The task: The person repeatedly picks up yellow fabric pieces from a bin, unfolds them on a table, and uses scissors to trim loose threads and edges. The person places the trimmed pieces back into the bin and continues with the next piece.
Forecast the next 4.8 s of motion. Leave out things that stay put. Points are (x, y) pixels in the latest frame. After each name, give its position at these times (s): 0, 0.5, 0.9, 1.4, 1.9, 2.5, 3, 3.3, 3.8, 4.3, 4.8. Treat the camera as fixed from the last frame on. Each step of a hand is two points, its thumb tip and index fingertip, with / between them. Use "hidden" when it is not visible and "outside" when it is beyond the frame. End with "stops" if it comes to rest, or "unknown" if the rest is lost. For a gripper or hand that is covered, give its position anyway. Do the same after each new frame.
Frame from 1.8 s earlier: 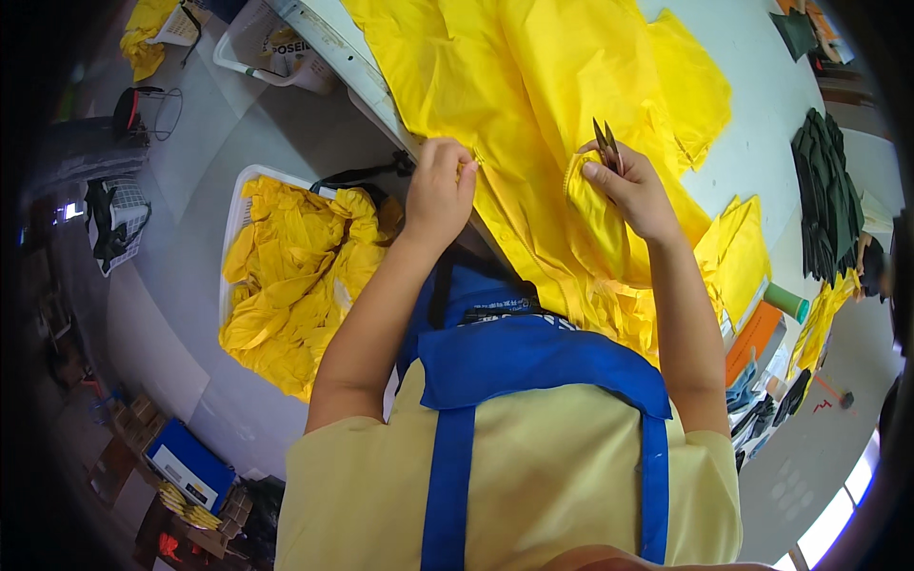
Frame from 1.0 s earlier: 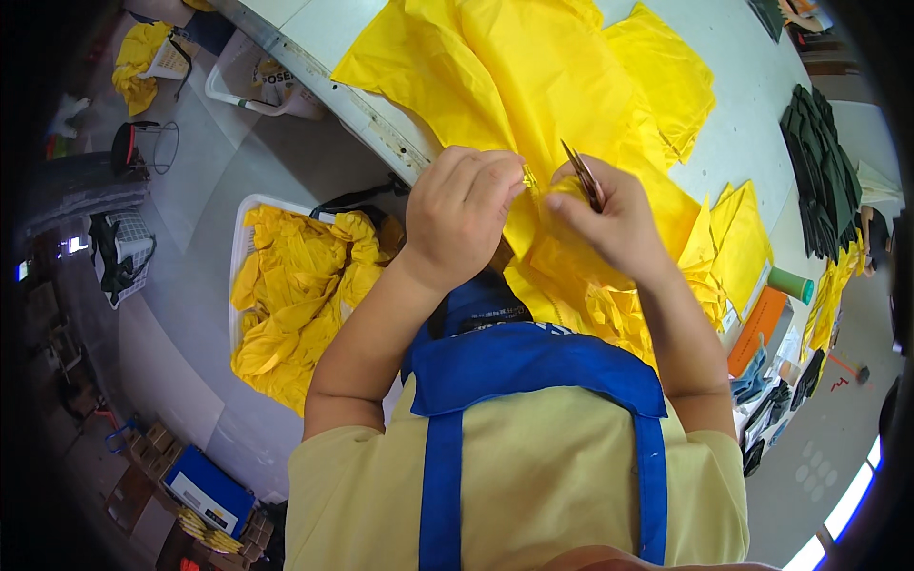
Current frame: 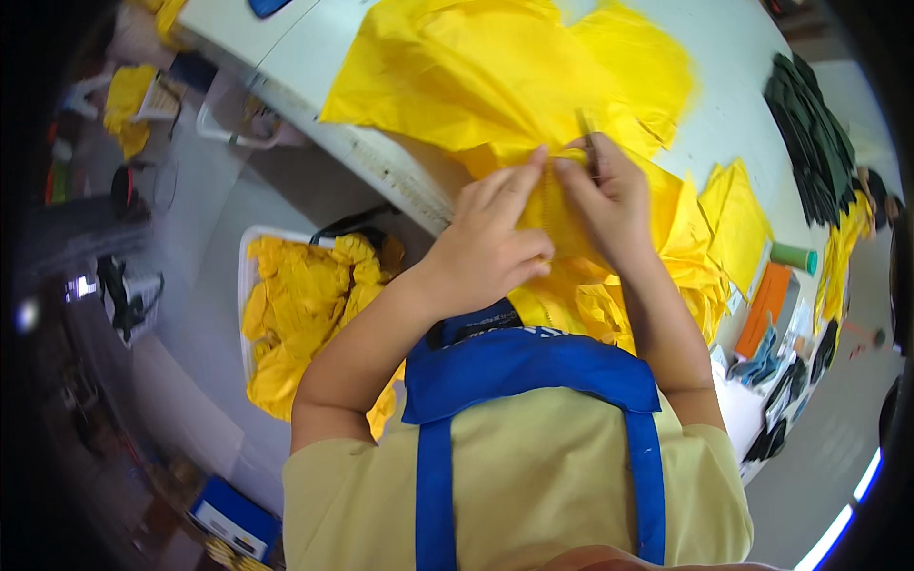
yellow zippered jacket: (528, 121) (582, 205) (626, 208) (584, 191) (641, 212) (568, 178) (575, 172) (564, 189) (598, 203) (576, 226) (571, 215)
metal thread snips: (588, 147) (738, 252) (742, 264) stops
left hand: (544, 254)/(532, 221) (424, 100)/(434, 104) outside outside outside (418, 14)/outside (424, 48)/outside (453, 36)/outside outside (352, 36)/(321, 19) (597, 255)/(601, 240)
right hand: (554, 167)/(563, 165) (734, 249)/(743, 249) (732, 288)/(731, 278) (682, 326)/(688, 329) (713, 359)/(728, 347) (647, 314)/(654, 289) (557, 175)/(551, 165) (497, 91)/(500, 123) (685, 279)/(677, 287) (669, 333)/(675, 330) (654, 309)/(655, 304)

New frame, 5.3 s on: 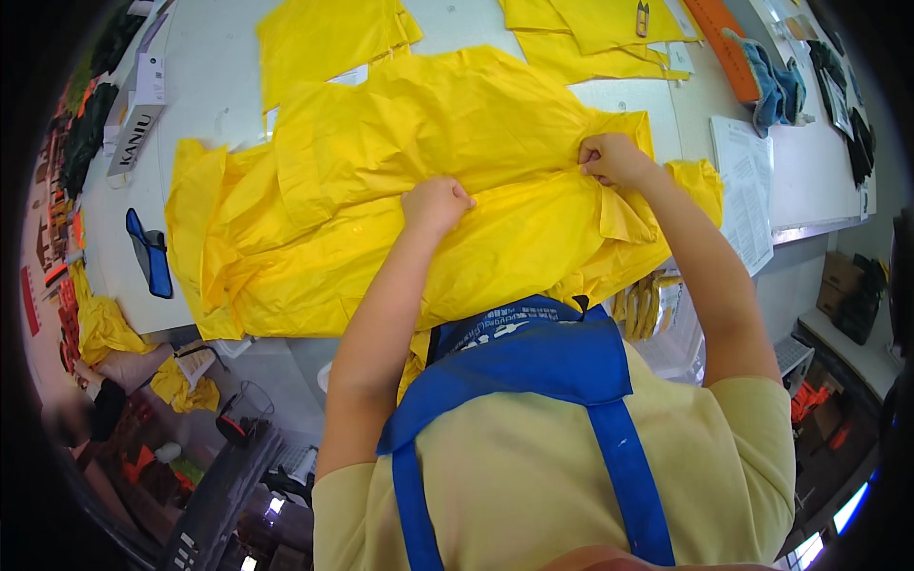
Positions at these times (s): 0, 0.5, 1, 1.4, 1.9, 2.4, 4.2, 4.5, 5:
yellow zippered jacket: (414, 193) (426, 186) (433, 183) (455, 183) (449, 181) (453, 185) (499, 168) stops
left hand: (470, 203)/(459, 204) (470, 206)/(458, 206) (510, 204)/(504, 179) (579, 206)/(584, 184) (570, 197)/(563, 175) (572, 193)/(565, 168) (606, 201)/(608, 189) (591, 227)/(603, 220) (613, 208)/(615, 194)
right hand: (584, 170)/(586, 166) (583, 176)/(592, 172) (579, 173)/(588, 171) (579, 173)/(586, 170) (587, 176)/(592, 172) (582, 176)/(591, 171) (623, 188)/(615, 170) (631, 176)/(616, 179) (636, 176)/(626, 191)

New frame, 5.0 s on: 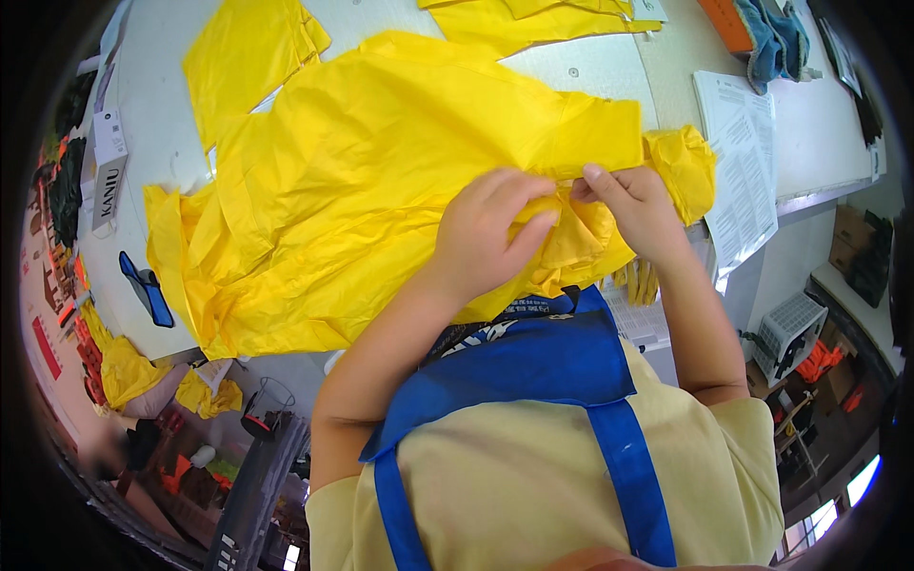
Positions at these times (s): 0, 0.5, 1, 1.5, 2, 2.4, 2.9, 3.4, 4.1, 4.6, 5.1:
yellow zippered jacket: (400, 193) (397, 187) (380, 187) (382, 194) (383, 199) (380, 196) (382, 196) (380, 196) (397, 196) (410, 195) (406, 223)
metal thread snips: hidden hidden (607, 76) (565, 175) (585, 160) (585, 212) (575, 217) (582, 214) (661, 94) (715, 242) (712, 261)
left hand: (549, 217)/(549, 200) (537, 132)/(531, 151) (526, 127)/(533, 142) (532, 130)/(533, 145) (533, 129)/(529, 149) (525, 128)/(520, 146) (524, 130)/(515, 148) (524, 130)/(516, 149) (526, 131)/(531, 139) (587, 186)/(576, 161) (608, 250)/(622, 211)
right hand: (583, 169)/(576, 184) outside (626, 94)/(610, 64) (589, 191)/(571, 152) (601, 186)/(592, 149) (603, 228)/(593, 194) (592, 231)/(578, 198) (595, 230)/(582, 197) (641, 104)/(660, 85) (706, 222)/(711, 215) (697, 293)/(684, 274)

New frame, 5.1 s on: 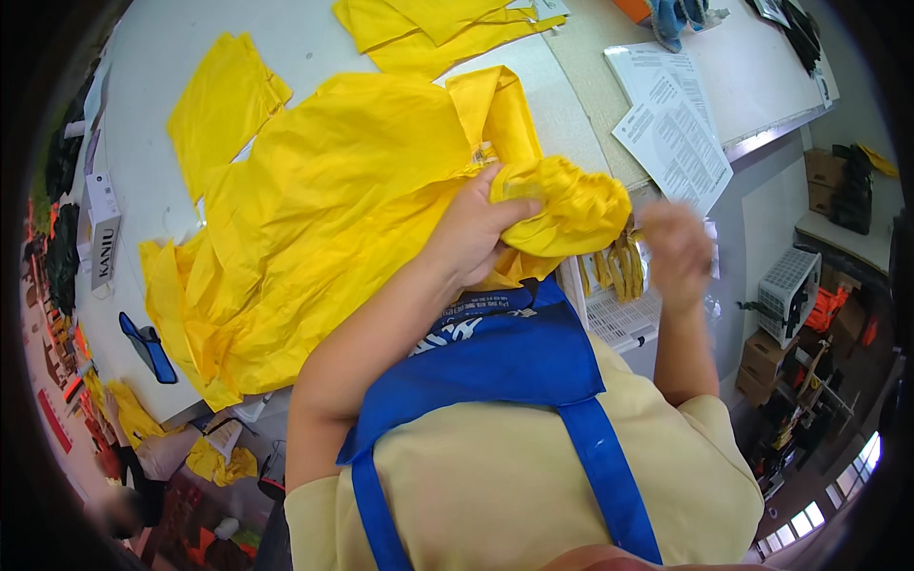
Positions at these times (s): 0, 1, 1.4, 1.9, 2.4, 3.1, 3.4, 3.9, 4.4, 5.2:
yellow zippered jacket: (364, 214) (331, 225) (324, 224) (321, 228) (322, 227) (328, 233) (329, 227) (312, 239) (319, 239) (301, 264)
metal thread snips: (642, 186) (614, 196) (611, 193) (511, 270) (493, 287) (582, 161) (602, 108) (487, 201) (520, 194) hidden
left hand: (540, 203)/(547, 170) (449, 245)/(462, 198) (454, 325)/(466, 270) (448, 285)/(434, 269) (454, 295)/(430, 283) (414, 190)/(405, 166) (456, 263)/(444, 172) (377, 246)/(368, 223) (379, 280)/(335, 253) (205, 332)/(187, 336)
right hand: (638, 222)/(623, 211) (557, 211)/(551, 200) (559, 195)/(556, 181) (508, 302)/(508, 256) (502, 312)/(516, 272) (539, 202)/(561, 197) (538, 150)/(571, 150) (475, 225)/(479, 197) (491, 217)/(483, 210) (651, 87)/(646, 80)

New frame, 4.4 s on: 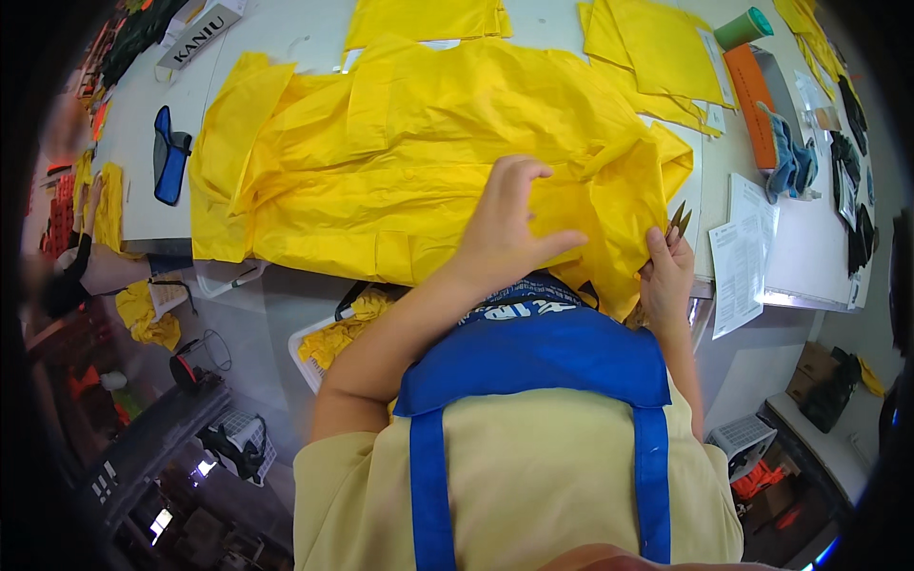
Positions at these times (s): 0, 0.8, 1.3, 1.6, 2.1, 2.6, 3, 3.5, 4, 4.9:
yellow zippered jacket: (428, 164) (409, 171) (392, 162) (389, 162) (390, 178) (410, 190) (399, 182) (409, 169) (413, 177) (364, 186)
metal thread snips: (677, 226) hidden hidden (493, 41) (531, 228) (566, 88) (623, 108) (721, 160) (601, 44) (605, 145)
left hand: (566, 217)/(547, 171) (266, 167)/(244, 157) (223, 206)/(192, 203) (289, 174)/(282, 158) (343, 110)/(343, 78) (357, 181)/(369, 175) (432, 114)/(432, 93) (536, 48)/(555, 62) (435, 109)/(430, 83) (471, 201)/(477, 130)
right hand: (651, 228)/(641, 222) (751, 214)/(747, 207) (516, 59)/(507, 48) (506, 49)/(503, 45) (548, 226)/(532, 217) (577, 111)/(562, 101) (582, 65)/(569, 63) (684, 185)/(678, 199) (609, 49)/(564, 77) (557, 168)/(539, 143)

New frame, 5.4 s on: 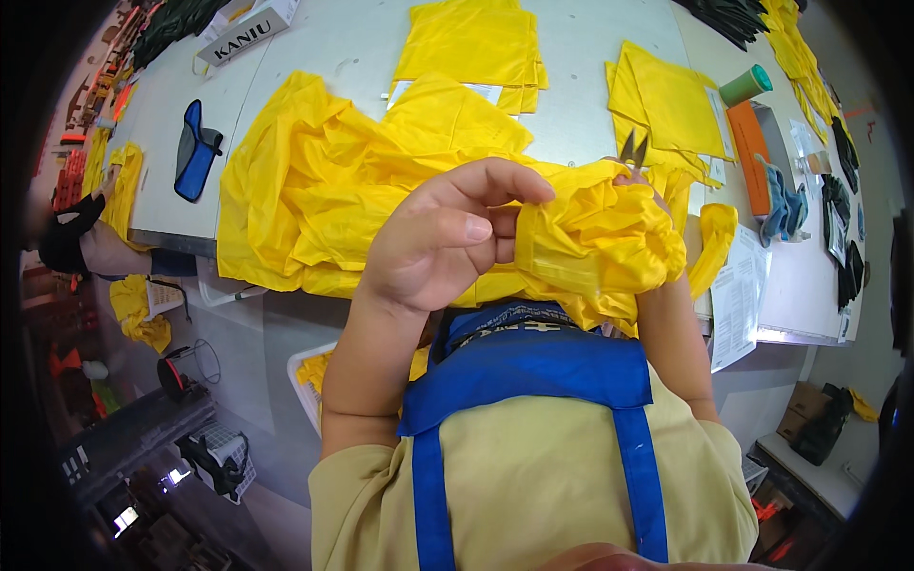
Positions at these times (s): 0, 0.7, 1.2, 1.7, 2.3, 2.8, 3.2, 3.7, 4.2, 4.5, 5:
yellow zippered jacket: (421, 200) (431, 206) (505, 221) (504, 216) (508, 218) (499, 213) (497, 214) (540, 217) (520, 202) (549, 200) (548, 202)
metal thread snips: (633, 156) (674, 133) (589, 150) (604, 144) (684, 98) (639, 150) (650, 232) (664, 238) (671, 241) (687, 246) (690, 249)
left hand: (477, 230)/(538, 176) (537, 232)/(555, 212) (509, 177)/(504, 129) (521, 175)/(512, 130) (483, 139)/(497, 97) (491, 87)/(494, 70) (506, 106)/(489, 88) (543, 109)/(538, 58) (580, 226)/(588, 182) (639, 253)/(648, 247) (655, 242)/(638, 250)
right hand: (618, 177)/(598, 164) (611, 157)/(623, 156) (542, 174)/(564, 155) (557, 171)/(568, 138) (636, 123)/(643, 104) (598, 165)/(623, 130) (623, 223)/(629, 206) (790, 89)/(780, 75) (657, 236)/(667, 224) (668, 239)/(663, 248) (672, 234)/(661, 250)

